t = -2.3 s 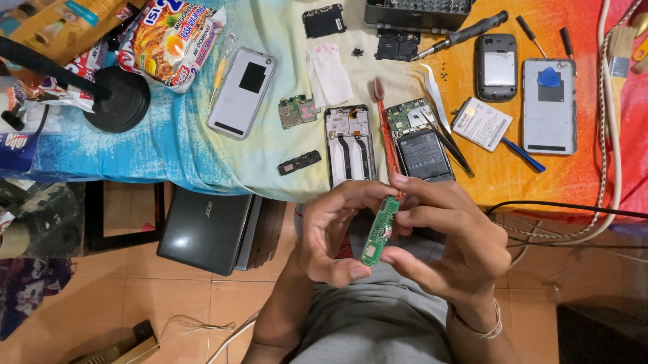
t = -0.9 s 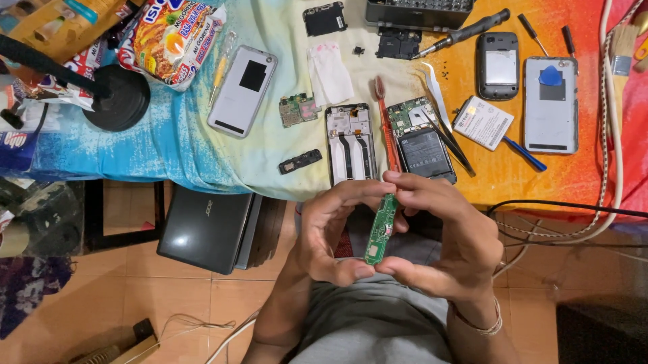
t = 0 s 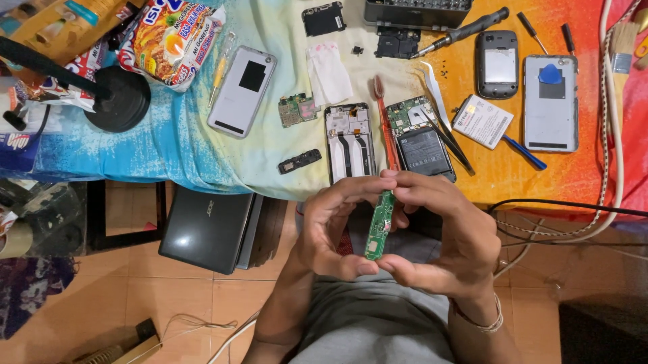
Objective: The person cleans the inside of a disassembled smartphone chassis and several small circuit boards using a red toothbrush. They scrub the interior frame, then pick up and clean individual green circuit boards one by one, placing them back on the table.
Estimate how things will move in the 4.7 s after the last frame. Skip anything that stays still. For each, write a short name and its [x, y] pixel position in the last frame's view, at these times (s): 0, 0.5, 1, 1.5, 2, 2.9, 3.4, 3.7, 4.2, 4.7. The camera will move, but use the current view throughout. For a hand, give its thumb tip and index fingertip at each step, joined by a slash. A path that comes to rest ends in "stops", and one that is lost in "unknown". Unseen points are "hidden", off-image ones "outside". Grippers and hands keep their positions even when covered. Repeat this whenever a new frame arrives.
narrow green circuit board: [380, 225] [383, 218] [392, 204] [393, 198] [388, 174] [365, 166] [366, 165] [363, 165] [361, 173] [360, 178]
red toothbrush: [386, 133] [386, 133] [386, 133] [386, 133] [386, 133] [386, 133] [373, 131] [401, 123] [409, 176] [414, 167]
left hand: [377, 265]/[388, 183] [378, 258]/[386, 178] [386, 238]/[397, 165] [388, 232]/[397, 159] [383, 207]/[385, 158] [368, 192]/[365, 134] [373, 200]/[364, 134] [368, 200]/[360, 134] [365, 210]/[361, 140] [358, 213]/[358, 146]
right hand: [379, 257]/[402, 193] [382, 251]/[406, 185] [392, 236]/[416, 174] [393, 231]/[415, 171] [392, 197]/[412, 155] [393, 163]/[402, 156] [385, 156]/[390, 157] [428, 145]/[427, 141] [431, 175]/[429, 164] [442, 168]/[438, 159]

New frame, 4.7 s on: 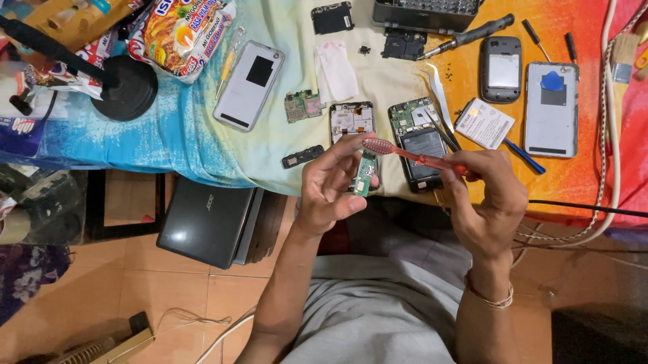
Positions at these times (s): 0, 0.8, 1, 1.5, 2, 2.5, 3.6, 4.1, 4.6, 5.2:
red toothbrush: [423, 160] [426, 176] [428, 165] [427, 166] [427, 179] [414, 188] [411, 191] [429, 176] [414, 179] [438, 172]
left hand: [363, 207]/[365, 142] [357, 197]/[369, 143] [362, 201]/[374, 151] [352, 194]/[363, 137] [356, 203]/[368, 142] [346, 204]/[389, 154] [339, 190]/[389, 153] [331, 193]/[380, 150] [335, 197]/[376, 146] [336, 178]/[381, 147]
right hand: [446, 167]/[443, 157] [454, 175]/[454, 172] [455, 170]/[457, 169] [458, 172]/[462, 169] [457, 176]/[463, 176] [441, 186]/[443, 178] [439, 191]/[443, 181] [454, 179]/[457, 171] [434, 180]/[437, 172] [464, 177]/[465, 173]

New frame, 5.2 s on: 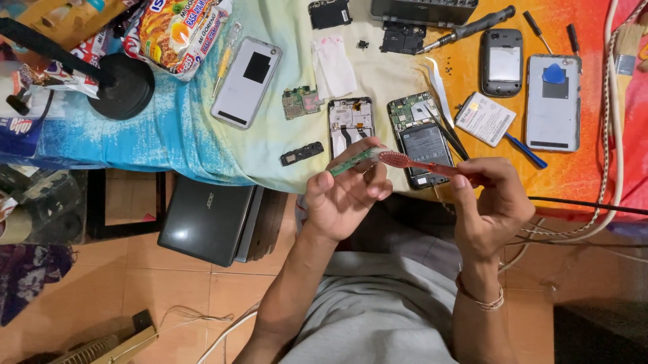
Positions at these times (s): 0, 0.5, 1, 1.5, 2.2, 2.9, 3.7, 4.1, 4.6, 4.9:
narrow green circuit board: [352, 162] [359, 162] [361, 164] [360, 153] [362, 156] [372, 175] [279, 179] [285, 165] [294, 138] [295, 131]
red toothbrush: [435, 168] [428, 167] [431, 168] [404, 144] [390, 137] [347, 176] stops
narrow black speaker module: [302, 154] [302, 154] [302, 154] [302, 154] [302, 154] [302, 154] [302, 154] [297, 150] [290, 136] [289, 130]
left hand: [333, 175]/[378, 143] [334, 175]/[389, 143] [337, 173]/[394, 142] [338, 165]/[381, 131] [347, 170]/[387, 134] [356, 183]/[393, 157] [280, 164]/[268, 130] [283, 159]/[273, 127] [275, 142]/[271, 118] [284, 134]/[275, 101]
right hand: [462, 172]/[463, 168] [449, 170]/[454, 162] [448, 171]/[450, 164] [435, 169]/[424, 158] [400, 160]/[404, 156] [390, 186]/[390, 157] [302, 158]/[296, 144] [303, 154]/[294, 132] [314, 123]/[311, 100] [313, 106]/[306, 90]

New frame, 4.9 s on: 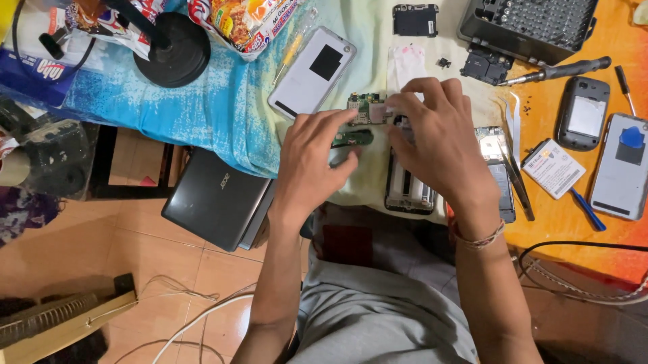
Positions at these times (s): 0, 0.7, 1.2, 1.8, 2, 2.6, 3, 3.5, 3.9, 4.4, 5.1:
red toothbrush: [451, 215] [451, 215] [451, 215] [451, 215] [451, 215] [513, 174] [469, 229] [481, 230] [491, 233] [487, 244] [506, 230]
green motherboard with metal shields: [368, 109] [374, 107] [389, 121] [383, 155] [393, 165] [407, 181] [414, 182] [411, 181] [415, 185] [403, 175] [405, 184]
white tissue with pink stains: [407, 67] [407, 67] [404, 91] [404, 119] stops
left hand: [354, 147]/[357, 112] [364, 139]/[350, 103] [364, 139]/[356, 115] [372, 158]/[389, 133] [377, 168]/[400, 145] [391, 184]/[425, 156] [401, 192]/[427, 157] [403, 194]/[419, 158] [411, 200]/[425, 157] [395, 190]/[410, 154] [401, 200]/[415, 164]
right hand: [392, 124]/[389, 106] [381, 116]/[389, 93] [386, 138]/[405, 96] [393, 184]/[417, 121] [452, 195]/[469, 183] [505, 190]/[503, 189] [479, 235]/[459, 226] [486, 235]/[469, 226] [491, 237]/[475, 228] [490, 244]/[473, 237] [508, 237]/[498, 227]

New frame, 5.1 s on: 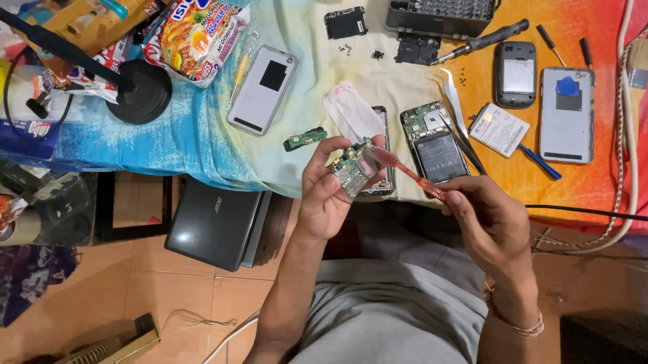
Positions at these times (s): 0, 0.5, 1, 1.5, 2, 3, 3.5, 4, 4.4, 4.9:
red toothbrush: [422, 183] [445, 185] [425, 206] [430, 201] [426, 192] [444, 189] [445, 206] [447, 217] [450, 198] [449, 206]
green motherboard with metal shields: [354, 167] [357, 160] [355, 157] [368, 169] [380, 172] [395, 186] [382, 175] [393, 190] [394, 195] [381, 176]
left hand: [339, 178]/[350, 145] [344, 175]/[346, 143] [346, 174]/[341, 140] [361, 192]/[352, 150] [398, 184]/[357, 139] [407, 207]/[371, 135] [395, 194]/[358, 133] [396, 209]/[396, 151] [397, 208]/[400, 154] [389, 193]/[378, 143]
right hand: [452, 196]/[444, 190] [476, 199]/[469, 197] [453, 216]/[443, 211] [452, 212]/[443, 207] [443, 210]/[435, 203] [459, 205]/[456, 200] [462, 221]/[459, 214] [464, 229]/[457, 219] [466, 209]/[468, 203] [469, 217]/[466, 211]

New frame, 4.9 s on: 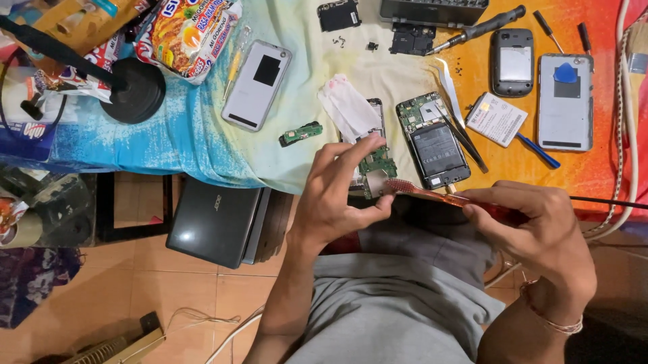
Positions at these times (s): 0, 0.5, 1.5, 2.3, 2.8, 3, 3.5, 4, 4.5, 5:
red toothbrush: [446, 199] [423, 178] [425, 182] [428, 181] [415, 182] [416, 196] [433, 188] [424, 195] [401, 172] [371, 134]
green motherboard with metal shields: [377, 170] [375, 178] [366, 169] [360, 159] [368, 178] [358, 173] [355, 170] [361, 169] [348, 167] [311, 159]
left hand: [386, 187]/[373, 137] [387, 192]/[367, 135] [380, 184]/[361, 133] [356, 177]/[347, 134] [354, 186]/[361, 149] [341, 183]/[350, 149] [338, 179]/[347, 147] [349, 182]/[349, 150] [339, 180]/[335, 138] [289, 161]/[305, 136]
right hand: [467, 209]/[464, 203] [440, 190]/[437, 181] [445, 193]/[442, 186] [448, 190]/[442, 185] [433, 192]/[429, 189] [434, 203]/[427, 201] [452, 197]/[448, 194] [444, 205]/[437, 199] [418, 184]/[404, 177] [364, 175]/[383, 172]

